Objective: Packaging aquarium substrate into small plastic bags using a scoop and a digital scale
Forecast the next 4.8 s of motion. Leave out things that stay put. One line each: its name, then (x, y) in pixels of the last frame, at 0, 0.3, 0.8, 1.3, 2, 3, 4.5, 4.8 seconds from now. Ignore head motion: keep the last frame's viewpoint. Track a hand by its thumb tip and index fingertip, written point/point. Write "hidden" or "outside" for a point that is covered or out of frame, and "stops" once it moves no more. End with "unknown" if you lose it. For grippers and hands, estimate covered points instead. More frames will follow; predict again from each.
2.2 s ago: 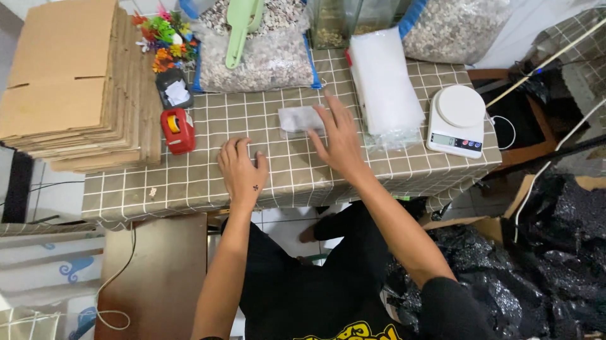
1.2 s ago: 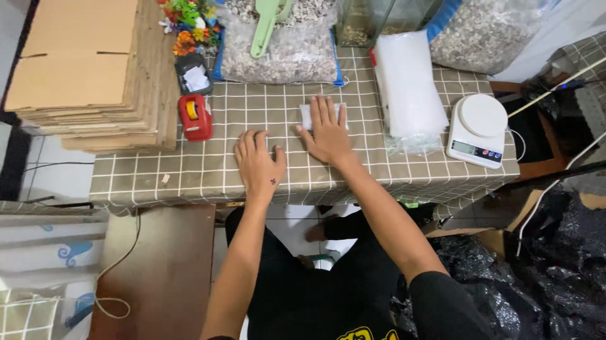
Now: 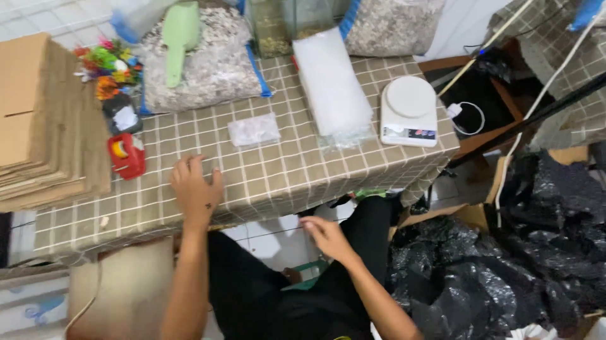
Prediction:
black plastic carrier bag: hidden hidden hidden (512, 235) (307, 186) (232, 181) (245, 169) (233, 162)
right hand: (310, 225)/(303, 225) (466, 241)/(465, 235) (411, 240)/(433, 231) (511, 237)/(514, 230) (331, 204)/(341, 201) (265, 186)/(269, 183) (302, 134)/(298, 134) (290, 159)/(300, 125)

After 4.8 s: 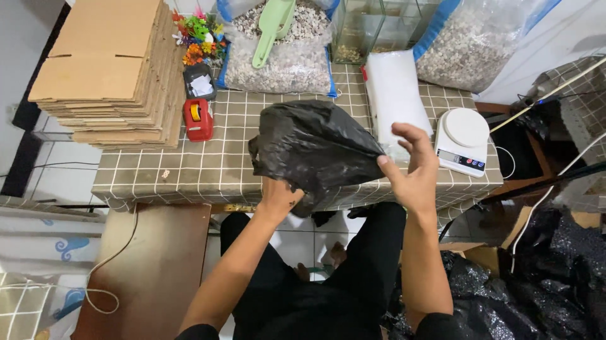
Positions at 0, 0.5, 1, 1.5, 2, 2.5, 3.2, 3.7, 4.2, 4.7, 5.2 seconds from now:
small clear packet of gravel: (310, 123) (310, 123) (310, 123) (310, 123) (310, 123) (323, 129) (313, 131) (244, 62) (312, 141) (306, 144) (299, 148)
black plastic carrier bag: (312, 148) (349, 163) (346, 161) (342, 141) (351, 153) (380, 205) (358, 199) (277, 132) (312, 156) (309, 155) (307, 136)
left hand: (324, 186)/(317, 159) (315, 196)/(323, 163) (340, 216)/(336, 221) (367, 188)/(368, 165) (306, 124)/(310, 118) (326, 127)/(315, 112) (313, 128)/(308, 127) (242, 53)/(236, 48) (311, 142)/(310, 135) (297, 149)/(295, 143) (287, 132)/(249, 101)
right hand: (377, 154)/(394, 127) (379, 118)/(373, 120) (374, 95)/(369, 95) (362, 206)/(402, 181) (400, 202)/(428, 192) (439, 232)/(459, 227) (386, 154)/(406, 109) (305, 66)/(313, 32) (360, 107)/(343, 97) (350, 150)/(328, 135) (361, 131)/(341, 119)

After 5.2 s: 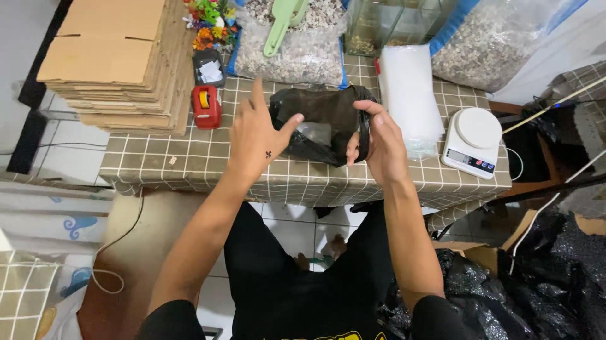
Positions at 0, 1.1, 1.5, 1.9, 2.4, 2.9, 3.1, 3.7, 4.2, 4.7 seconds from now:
black plastic carrier bag: (320, 123) (316, 113) (315, 132) (308, 133) (308, 139) stops
left hand: (300, 118)/(262, 85) (301, 127)/(278, 90) (308, 113)/(310, 108) (307, 126)/(304, 103) (304, 125)/(305, 123) (294, 123)/(293, 117) (295, 121)/(294, 121) (314, 129)/(312, 114) (312, 132)/(311, 116) (311, 132)/(309, 117)
right hand: (376, 120)/(356, 107) (324, 137)/(355, 111) (309, 129)/(321, 137) (312, 144)/(311, 134) (308, 125)/(314, 113) (313, 119)/(314, 121) (311, 121)/(314, 116) (309, 122)/(313, 123) (317, 120)/(316, 117) (310, 138)/(309, 119)

